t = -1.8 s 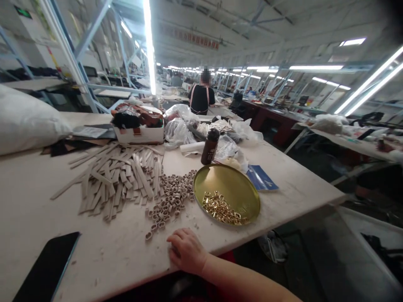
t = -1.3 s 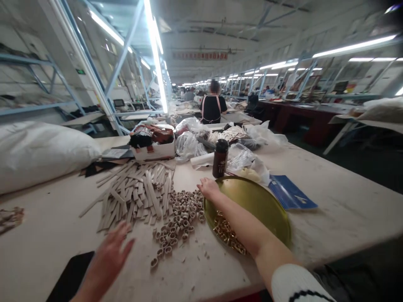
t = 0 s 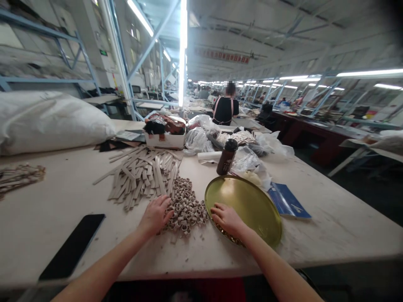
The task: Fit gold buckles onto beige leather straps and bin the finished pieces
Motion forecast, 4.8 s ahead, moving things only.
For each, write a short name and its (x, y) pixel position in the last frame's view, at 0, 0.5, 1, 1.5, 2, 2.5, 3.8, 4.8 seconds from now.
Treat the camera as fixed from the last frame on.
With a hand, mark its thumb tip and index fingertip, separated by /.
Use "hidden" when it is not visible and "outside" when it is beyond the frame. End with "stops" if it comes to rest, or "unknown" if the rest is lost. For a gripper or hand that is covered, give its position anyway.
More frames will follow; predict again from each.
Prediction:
beige leather strap: hidden (165, 182) (170, 268) (165, 263) outside outside (175, 265) (169, 267)
small beige leather loop: hidden hidden hidden hidden hidden (183, 238) (178, 259) hidden
left hand: (172, 210)/(171, 200) (172, 182)/(170, 182) (172, 265)/(172, 261) (150, 274)/(148, 278) (157, 256)/(158, 262) (157, 266)/(156, 271) (178, 263)/(178, 277) (177, 258)/(176, 270)
right hand: (213, 215)/(211, 210) (218, 230)/(215, 217) (196, 221)/(194, 229) (198, 240)/(203, 247) (179, 260)/(181, 263) (184, 240)/(185, 241) (179, 260)/(180, 254) (220, 223)/(220, 225)

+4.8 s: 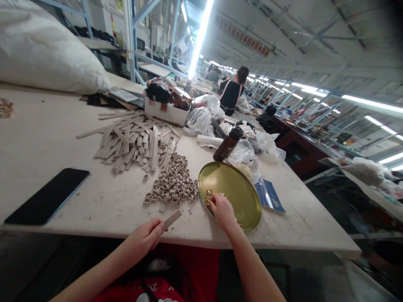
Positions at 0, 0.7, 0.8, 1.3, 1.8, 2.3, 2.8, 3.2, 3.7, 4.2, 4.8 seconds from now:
beige leather strap: (157, 230) (164, 220) (165, 220) (152, 226) (160, 232) (155, 233) (156, 239) (158, 239) (159, 226) (147, 236) (142, 233)
gold buckle: (208, 200) (185, 208) (183, 207) (182, 212) (168, 224) (161, 229) (161, 234) (162, 235) (162, 221) hidden hidden
small beige leather loop: hidden hidden hidden hidden hidden hidden hidden hidden hidden (170, 204) (161, 217)
left hand: (167, 223)/(164, 234) (169, 219)/(165, 230) (168, 219)/(165, 230) (163, 222)/(163, 230) (163, 231)/(163, 238) (165, 230)/(161, 238) (166, 237)/(159, 246) (167, 240)/(160, 249) (166, 225)/(166, 223) (161, 219)/(158, 226) (150, 225)/(150, 232)
right hand: (210, 201)/(210, 203) (187, 208)/(185, 209) (187, 207)/(187, 211) (182, 215)/(184, 208) (171, 225)/(172, 222) (169, 227)/(167, 229) (167, 234)/(170, 235) (167, 235)/(170, 238) (175, 214)/(172, 216) (174, 208)/(173, 205) (165, 218)/(162, 219)

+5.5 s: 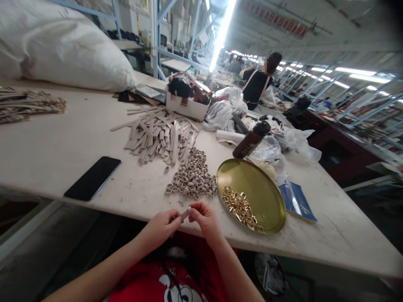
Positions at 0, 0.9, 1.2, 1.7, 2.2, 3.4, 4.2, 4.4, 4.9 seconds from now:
beige leather strap: (179, 218) (176, 223) (177, 232) (177, 235) (178, 235) (179, 241) (181, 243) (180, 243) (180, 250)
gold buckle: hidden (183, 224) (187, 228) (192, 225) (196, 227) (193, 236) (196, 237) (196, 237) (194, 246)
small beige leather loop: (189, 211) (178, 223) (179, 225) (181, 230) (182, 234) (182, 241) (185, 241) (185, 242) hidden
left hand: (185, 217)/(181, 227) (183, 225)/(178, 221) (185, 229)/(178, 231) (182, 234)/(179, 234) (181, 238)/(178, 238) (187, 241)/(190, 237) (188, 245)/(180, 255) (187, 247)/(178, 257) (186, 253)/(179, 270)
right hand: (189, 210)/(191, 209) (183, 228)/(179, 228) (180, 238)/(178, 235) (185, 229)/(187, 233) (188, 228)/(190, 227) (188, 237)/(187, 237) (191, 234)/(190, 238) (191, 236)/(189, 239) (188, 247)/(186, 249)

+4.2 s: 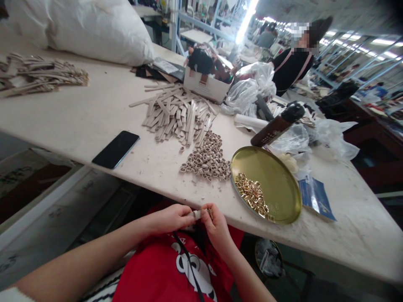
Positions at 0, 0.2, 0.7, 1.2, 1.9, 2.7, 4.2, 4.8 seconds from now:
beige leather strap: (192, 216) (192, 216) (191, 222) (193, 205) (151, 162) stops
gold buckle: (207, 213) (207, 213) (205, 220) (187, 186) (169, 151) stops
beige leather strap: hidden hidden hidden hidden (189, 190) (194, 180) (177, 211) (169, 210)
small beige leather loop: hidden hidden hidden hidden hidden hidden (213, 180) (198, 179)
left hand: (200, 218)/(192, 225) (199, 220)/(190, 227) (199, 224)/(191, 237) (199, 210)/(191, 222) (187, 183)/(184, 185) (192, 182)/(191, 181) (193, 199)/(197, 200) (183, 193)/(190, 192)
right hand: (203, 209)/(201, 213) (203, 210)/(200, 214) (200, 220)/(197, 221) (202, 208)/(197, 202) (192, 200)/(189, 197) (207, 171)/(206, 164) (215, 179)/(212, 177) (199, 179)/(197, 178)

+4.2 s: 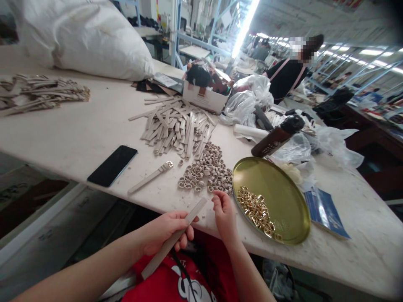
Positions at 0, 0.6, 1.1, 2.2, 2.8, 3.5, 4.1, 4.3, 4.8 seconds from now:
beige leather strap: (174, 237) (166, 236) (163, 239) (160, 207) (191, 228) (188, 231) (197, 225) (198, 214) (188, 217)
gold buckle: hidden hidden hidden hidden hidden (255, 201) (225, 210) (207, 219) (208, 205)
small beige leather loop: (213, 198) (198, 196) (199, 202) (193, 216) hidden hidden hidden hidden hidden
left hand: (192, 224)/(197, 224) (181, 216)/(189, 213) (178, 216)/(186, 216) (191, 214)/(192, 211) (200, 222)/(198, 206) (206, 218)/(202, 227) (216, 214)/(212, 218) (210, 218)/(207, 219) (194, 216)/(189, 226)
right hand: (216, 197)/(213, 194) (199, 196)/(196, 195) (198, 203)/(200, 203) (196, 216)/(196, 213) (198, 226)/(200, 219) (254, 201)/(256, 204) (229, 209)/(226, 213) (202, 219)/(204, 217) (211, 208)/(211, 203)

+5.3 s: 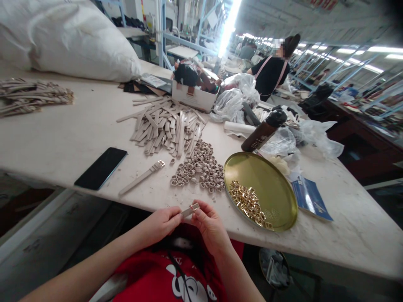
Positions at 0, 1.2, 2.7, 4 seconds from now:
beige leather strap: (179, 216) (182, 225) (177, 213) (176, 230)
gold buckle: (194, 207) (186, 220) hidden (198, 218)
left hand: (186, 216)/(183, 226) (189, 224)/(185, 230) (184, 211)/(180, 220) (183, 235)/(180, 230)
right hand: (195, 211)/(195, 203) (192, 218)/(191, 221) (189, 208)/(191, 208) (191, 219)/(195, 223)

